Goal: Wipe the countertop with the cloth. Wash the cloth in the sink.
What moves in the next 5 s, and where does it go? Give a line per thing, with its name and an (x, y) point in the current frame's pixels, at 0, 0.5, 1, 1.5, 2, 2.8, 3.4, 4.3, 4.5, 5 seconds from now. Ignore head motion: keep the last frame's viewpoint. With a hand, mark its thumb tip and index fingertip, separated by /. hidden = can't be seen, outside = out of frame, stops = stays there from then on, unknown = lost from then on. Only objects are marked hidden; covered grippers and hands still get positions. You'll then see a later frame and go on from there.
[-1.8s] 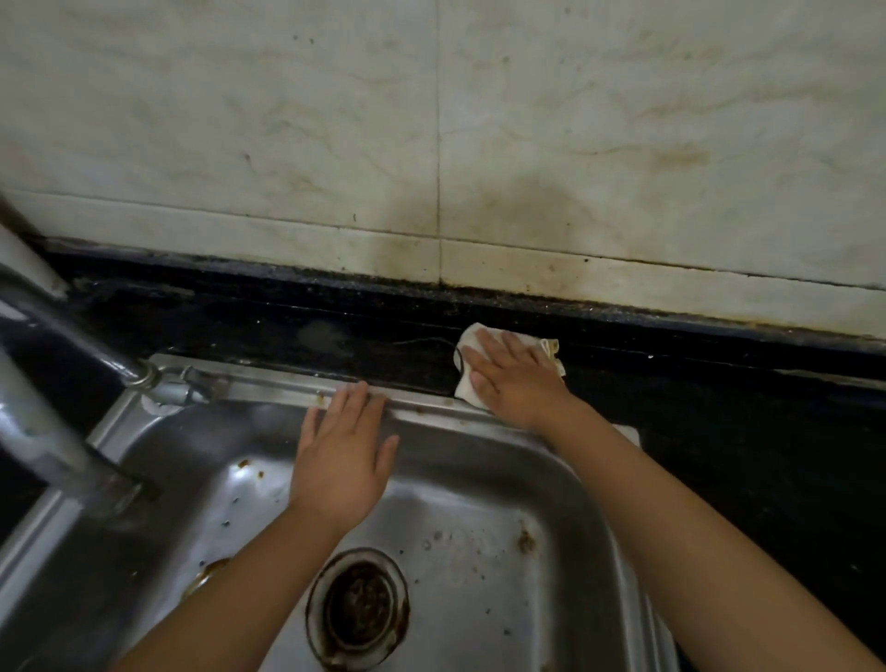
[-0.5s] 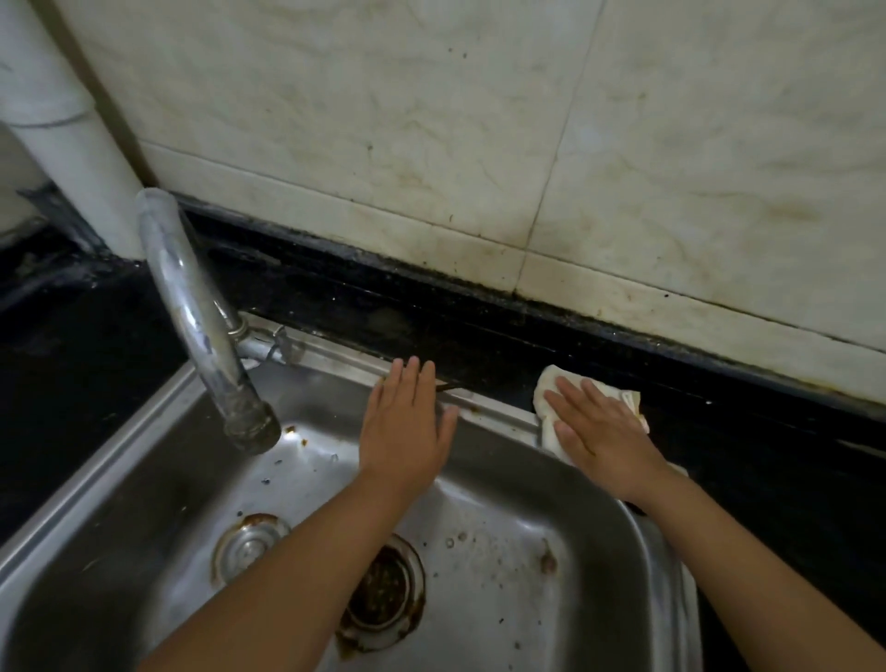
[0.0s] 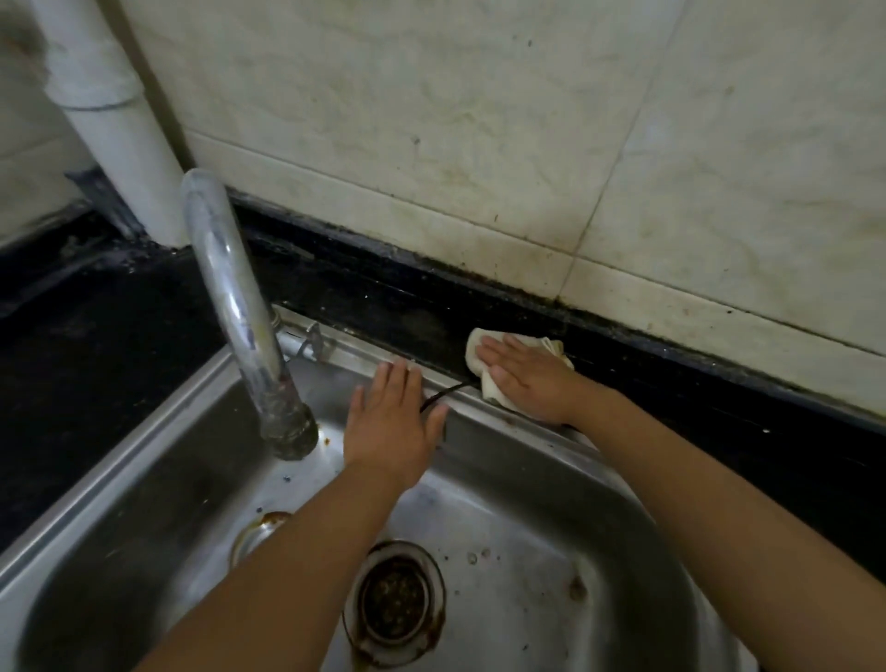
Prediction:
stained white cloth: (512, 366) (458, 343) (400, 324) (468, 354) (871, 503) outside outside outside outside outside
left hand: (442, 396)/(416, 354) (424, 403)/(404, 353) (407, 402)/(386, 356) (426, 409)/(404, 363) (593, 458)/(570, 399) (606, 511)/(598, 432) outside outside outside outside
right hand: (487, 368)/(473, 343) (443, 356)/(423, 331) (380, 330)/(362, 308) (450, 361)/(427, 339) (825, 488)/(830, 459) (837, 573)/(831, 520) outside outside outside outside

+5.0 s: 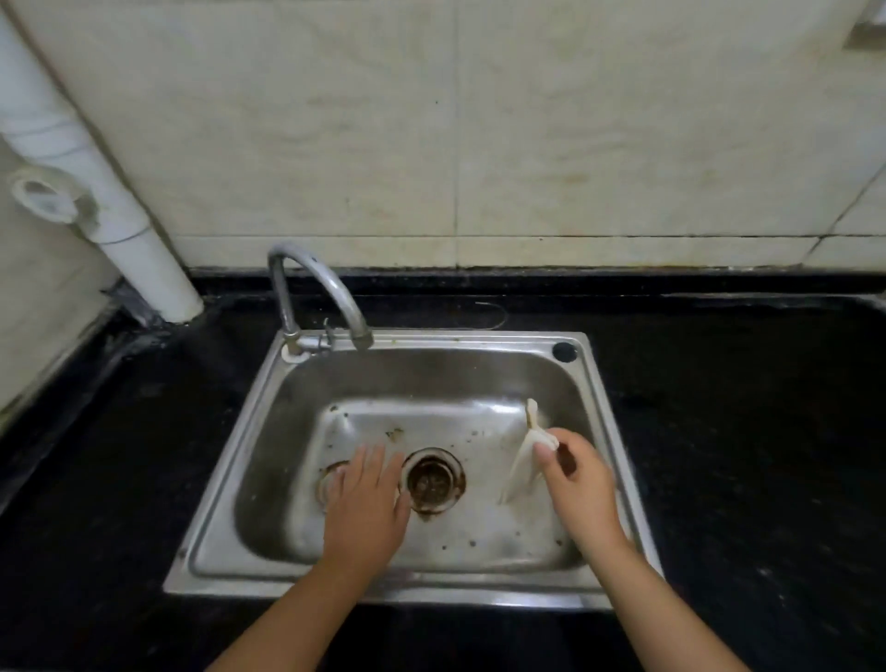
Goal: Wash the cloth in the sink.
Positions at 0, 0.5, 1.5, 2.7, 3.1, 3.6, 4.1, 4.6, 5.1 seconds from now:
stained white cloth: (527, 450) (399, 422) (369, 410) (382, 415) (384, 412) (387, 428) (397, 412) (387, 421) (393, 442)
left hand: (403, 513)/(394, 499) (335, 346)/(328, 308) (308, 346)/(327, 324) (371, 398)/(377, 387) (387, 391)/(390, 392) (380, 387)/(375, 390) (384, 439)/(387, 403) (375, 401)/(375, 395) (393, 396)/(409, 416)
right hand: (536, 445)/(531, 434) (422, 425)/(411, 419) (381, 405)/(382, 377) (405, 410)/(410, 393) (389, 404)/(373, 399) (413, 404)/(404, 416) (409, 398)/(394, 395) (407, 413)/(398, 392) (406, 413)/(400, 422)

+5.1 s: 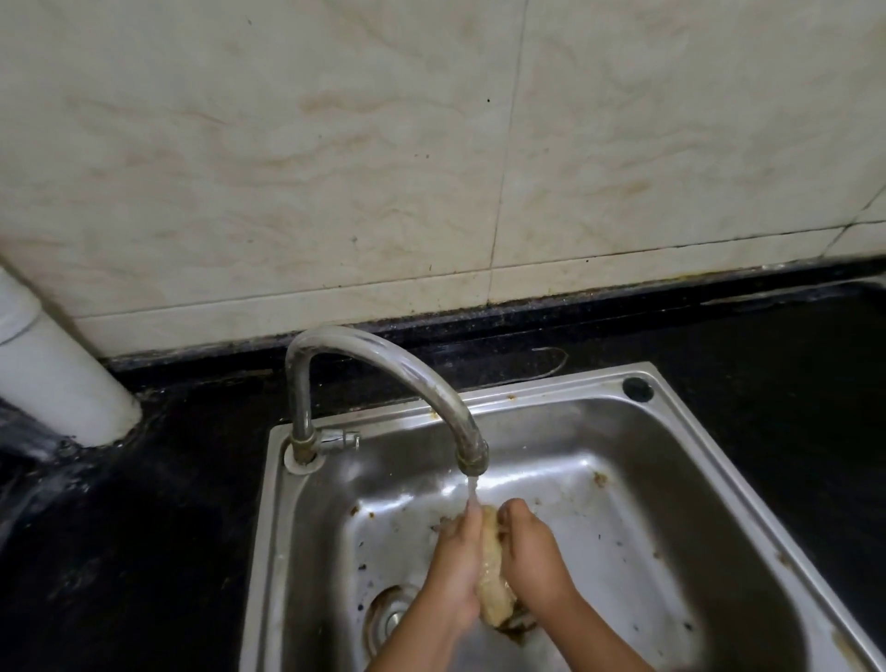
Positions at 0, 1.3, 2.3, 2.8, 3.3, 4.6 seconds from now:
stained white cloth: (493, 565) (488, 554) (479, 514) (503, 533) (494, 523) (482, 537)
left hand: (471, 495)/(503, 521) (469, 479)/(491, 497) (469, 486)/(489, 510) (467, 506)/(474, 504) (488, 548)/(481, 498) (459, 483)/(452, 473)
right hand: (493, 515)/(496, 535) (506, 495)/(504, 521) (464, 518)/(466, 541) (504, 478)/(508, 471) (513, 495)/(516, 466) (490, 498)/(476, 506)

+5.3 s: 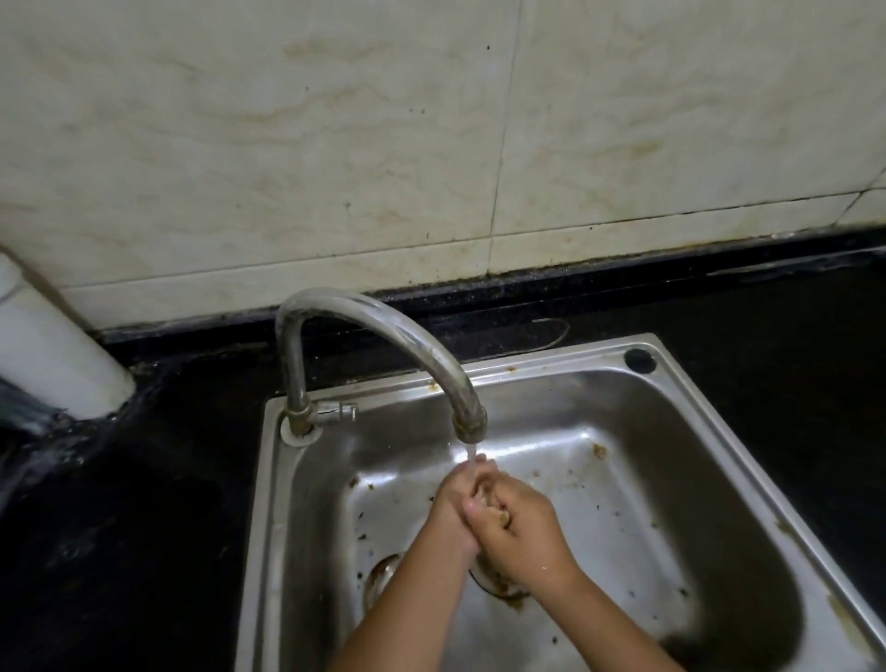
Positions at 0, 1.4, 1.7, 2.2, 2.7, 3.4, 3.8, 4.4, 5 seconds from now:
stained white cloth: (490, 502) (495, 520) (491, 515) (487, 479) (490, 492) (476, 516) (483, 505) (478, 502) (473, 511)
left hand: (485, 469)/(490, 479) (468, 461)/(494, 468) (469, 449)/(482, 457) (451, 456)/(465, 445) (462, 446)/(483, 442) (446, 454)/(443, 440) (438, 439)/(463, 449) (433, 438)/(454, 454) (436, 448)/(452, 456)
right hand: (465, 498)/(472, 523) (509, 450)/(499, 490) (499, 484)/(494, 517) (528, 423)/(510, 445) (504, 456)/(505, 490) (483, 503)/(462, 489) (499, 487)/(498, 521) (455, 484)/(476, 497) (482, 509)/(474, 514)

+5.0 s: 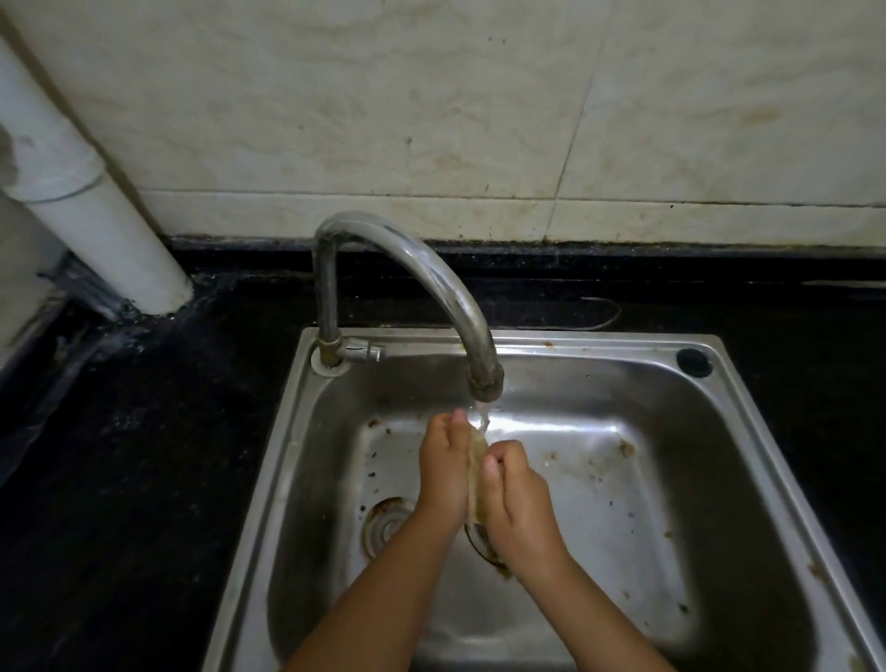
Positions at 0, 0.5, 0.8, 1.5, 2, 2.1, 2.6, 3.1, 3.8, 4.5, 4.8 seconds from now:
stained white cloth: (476, 471) (464, 429) (478, 456) (481, 475) (484, 487) (483, 485) (490, 483) (463, 480) (479, 487) (487, 483) (478, 484)
left hand: (454, 405)/(468, 415) (437, 392)/(462, 402) (442, 406)/(469, 413) (447, 424)/(463, 426) (465, 438)/(471, 429) (463, 443)/(473, 440) (455, 409)/(477, 440) (455, 412)/(476, 439) (464, 414)/(490, 448) (439, 417)/(479, 444) (465, 436)/(480, 446)
right hand: (483, 470)/(476, 474) (463, 423)/(463, 435) (496, 409)/(493, 425) (511, 429)/(506, 436) (498, 463)/(493, 449) (505, 469)/(496, 441) (505, 439)/(511, 466) (465, 412)/(461, 430) (484, 404)/(483, 429) (509, 408)/(505, 439) (506, 430)/(489, 422)

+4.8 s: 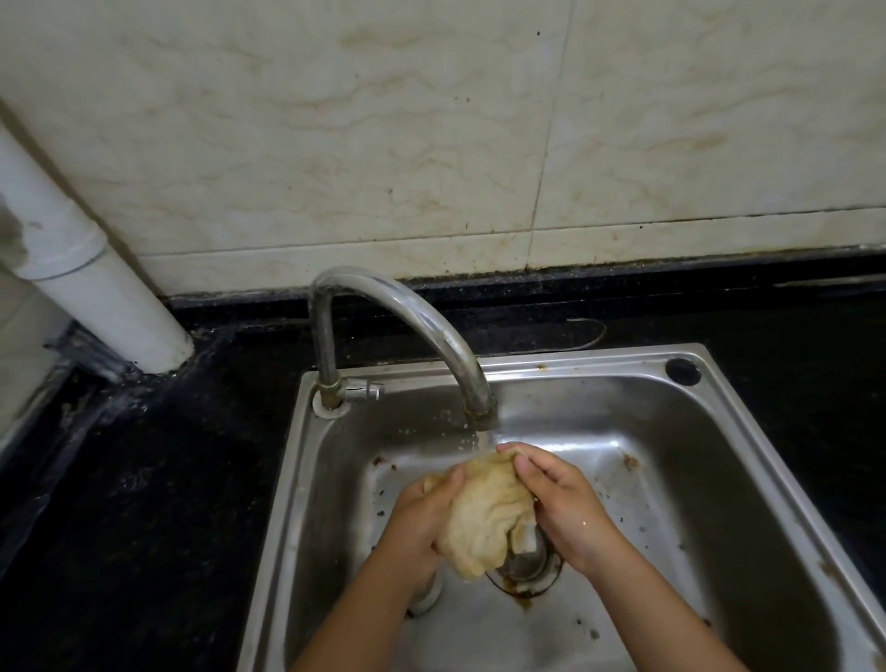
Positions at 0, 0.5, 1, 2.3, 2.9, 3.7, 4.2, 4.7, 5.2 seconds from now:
stained white cloth: (485, 513) (459, 500) (484, 528) (481, 493) (472, 477) (527, 512) (659, 617) (716, 556) (798, 564)
left hand: (467, 465)/(483, 473) (416, 454)/(437, 456) (472, 463)/(501, 497) (440, 431)/(465, 445) (378, 382)/(383, 391) (569, 571)/(559, 513) outside/(705, 668) (730, 589)/(699, 560) (850, 667)/(844, 649)
right hand: (506, 455)/(489, 449) (505, 513)/(507, 510) (498, 455)/(482, 455) (498, 432)/(490, 432) (467, 452)/(481, 433) (547, 517)/(540, 490) (648, 628)/(641, 563) (740, 568)/(703, 474) (784, 579)/(779, 516)

